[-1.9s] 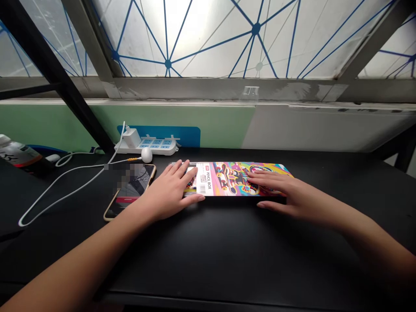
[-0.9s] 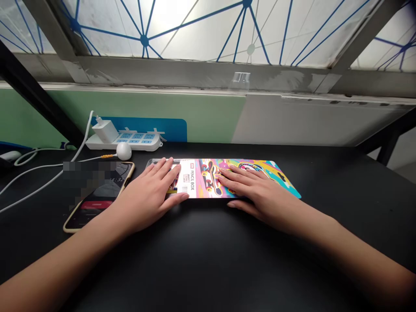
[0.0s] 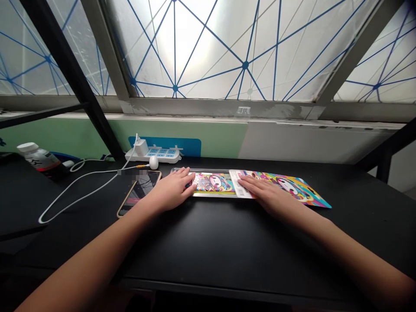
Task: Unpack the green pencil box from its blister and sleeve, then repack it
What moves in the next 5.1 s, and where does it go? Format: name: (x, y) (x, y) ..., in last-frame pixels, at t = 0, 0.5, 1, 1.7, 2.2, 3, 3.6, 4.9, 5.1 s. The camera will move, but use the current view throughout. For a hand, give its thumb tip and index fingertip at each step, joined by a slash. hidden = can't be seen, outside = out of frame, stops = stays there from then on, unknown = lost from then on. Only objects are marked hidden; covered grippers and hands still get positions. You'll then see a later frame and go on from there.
colorful printed cardboard sleeve card: (276, 187) (293, 220) (215, 208) (216, 207) (212, 204) (216, 203) stops
clear plastic blister tray: (212, 183) (213, 183) (224, 182) (218, 180) (218, 181) (210, 178) (213, 178) (216, 180) (216, 180)
green pencil box with cartoon lids: (209, 182) (209, 182) (209, 182) (209, 182) (209, 182) (206, 176) (212, 177) (230, 194) (226, 223)
left hand: (196, 186)/(195, 176) (197, 185)/(196, 177) (202, 192)/(199, 174) (195, 188)/(194, 175) (190, 183)/(194, 175) (199, 192)/(206, 187) (198, 187)/(197, 176) (190, 195)/(200, 184) (188, 231)/(196, 211)
right hand: (255, 194)/(238, 182) (269, 218)/(243, 202) (188, 230)/(180, 211) (194, 235)/(185, 211) (195, 226)/(190, 215) (228, 181)/(229, 174) (228, 185)/(229, 173) (258, 200)/(252, 193) (262, 227)/(254, 226)

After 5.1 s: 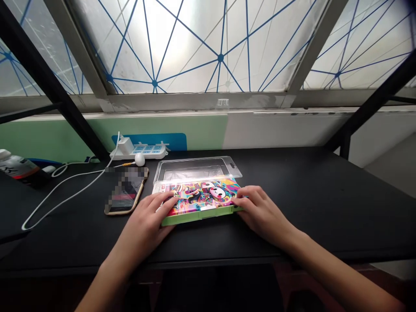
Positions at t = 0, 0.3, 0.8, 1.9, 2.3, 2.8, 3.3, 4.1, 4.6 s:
green pencil box with cartoon lids: (200, 201) (202, 203) (205, 210) (204, 203) (207, 206) (212, 205) (208, 207) (197, 199) (195, 208)
left hand: (174, 217)/(180, 198) (173, 223)/(168, 193) (173, 227)/(160, 187) (178, 222)/(168, 194) (173, 220)/(170, 197) (176, 217)/(173, 210) (173, 213)/(170, 199) (173, 215)/(160, 185) (159, 208)/(166, 196)
right hand: (239, 205)/(231, 205) (228, 224)/(225, 197) (236, 194)/(232, 192) (241, 215)/(238, 196) (251, 208)/(244, 193) (248, 199)/(248, 183) (240, 195)/(237, 185) (194, 184)/(196, 186) (205, 238)/(209, 232)

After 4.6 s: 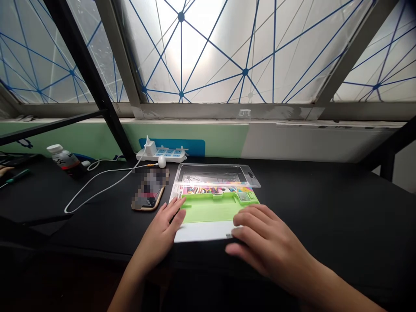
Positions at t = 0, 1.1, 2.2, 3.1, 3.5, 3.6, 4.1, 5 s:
colorful printed cardboard sleeve card: (211, 190) (211, 190) (211, 190) (222, 197) (228, 209) (231, 206) (257, 192) (280, 186)
clear plastic blister tray: (216, 175) (216, 175) (216, 175) (209, 173) (209, 172) (210, 174) (209, 187) (213, 189)
green pencil box with cartoon lids: (218, 212) (223, 202) (215, 172) (210, 169) stops
left hand: (182, 209)/(186, 198) (195, 218)/(182, 183) (201, 182)/(196, 169) (201, 183)/(197, 168) (200, 182)/(198, 170) (199, 181)/(199, 173) (204, 187)/(205, 179) (202, 191)/(207, 180)
right hand: (229, 243)/(233, 237) (259, 214)/(258, 190) (236, 181)/(235, 170) (224, 202)/(225, 193) (228, 197)/(235, 197) (231, 193)/(238, 193) (252, 173)/(255, 177) (262, 176)/(270, 179)

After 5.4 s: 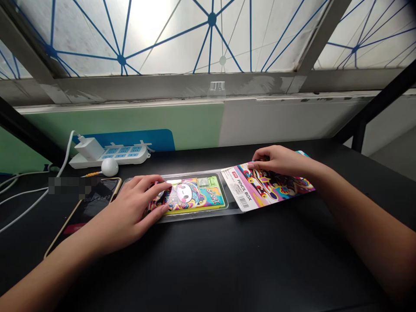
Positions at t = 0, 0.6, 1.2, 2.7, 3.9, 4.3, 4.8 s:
colorful printed cardboard sleeve card: (268, 182) (243, 200) (246, 197) (203, 194) (193, 213) (194, 170) (191, 178)
clear plastic blister tray: (183, 196) (181, 206) (177, 205) hidden (193, 197) (196, 192) (191, 189)
green pencil box with cartoon lids: (184, 195) (184, 195) (184, 195) hidden (193, 192) (195, 194) (190, 189)
left hand: (166, 207)/(173, 188) (172, 214)/(183, 195) (118, 179)/(144, 166) (139, 172)/(142, 171) (171, 210)/(171, 179) (170, 209)/(175, 178) (159, 195)/(161, 176)
right hand: (247, 168)/(254, 169) (221, 178)/(230, 183) (227, 191)/(223, 170) (225, 176)/(233, 171) (213, 211)/(206, 186) (221, 192)/(221, 166) (223, 191)/(221, 174)

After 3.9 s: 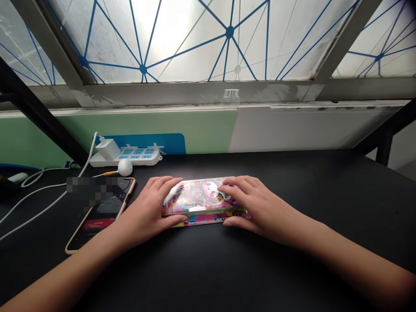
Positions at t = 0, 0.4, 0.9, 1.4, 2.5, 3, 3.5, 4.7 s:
colorful printed cardboard sleeve card: (205, 218) (207, 175) (205, 183) (201, 195) (221, 194) (238, 199) (254, 197) (272, 187)
clear plastic blister tray: (205, 202) (208, 198) (205, 194) hidden (159, 183) (175, 203) (187, 200) (193, 194)
green pencil box with cartoon lids: (205, 198) (208, 200) (204, 194) hidden hidden (185, 191) stops
left hand: (183, 214)/(184, 182) (182, 212)/(190, 183) (173, 198)/(176, 179) (176, 213)/(179, 208) (186, 219)/(183, 183) (191, 224)/(186, 186) (191, 224)/(186, 187) (184, 215)/(181, 183)
right hand: (225, 218)/(219, 192) (234, 200)/(234, 173) (237, 199)/(236, 181) (227, 211)/(222, 201) (227, 223)/(219, 194) (237, 221)/(234, 202) (242, 229)/(224, 195) (230, 204)/(216, 183)

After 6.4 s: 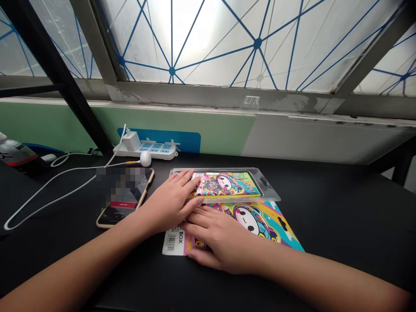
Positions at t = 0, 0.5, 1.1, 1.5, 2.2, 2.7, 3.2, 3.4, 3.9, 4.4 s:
green pencil box with cartoon lids: (221, 185) (221, 185) (216, 179) (217, 179) (214, 179) (226, 199) (225, 236) (227, 235) (233, 238) (240, 235)
left hand: (200, 197)/(200, 179) (200, 197)/(199, 175) (196, 218)/(199, 175) (196, 218)/(197, 174) (191, 183)/(189, 159) (188, 201)/(201, 189) (182, 250)/(184, 211) (179, 249)/(181, 206) (178, 255)/(171, 198) (181, 245)/(182, 213)
right hand: (187, 252)/(180, 233) (199, 221)/(199, 224) (231, 176)/(232, 171) (233, 189)/(232, 171) (235, 189)/(239, 171) (268, 207)/(259, 194) (256, 257)/(251, 226) (261, 252)/(253, 216) (271, 197)/(265, 195) (279, 250)/(271, 217)

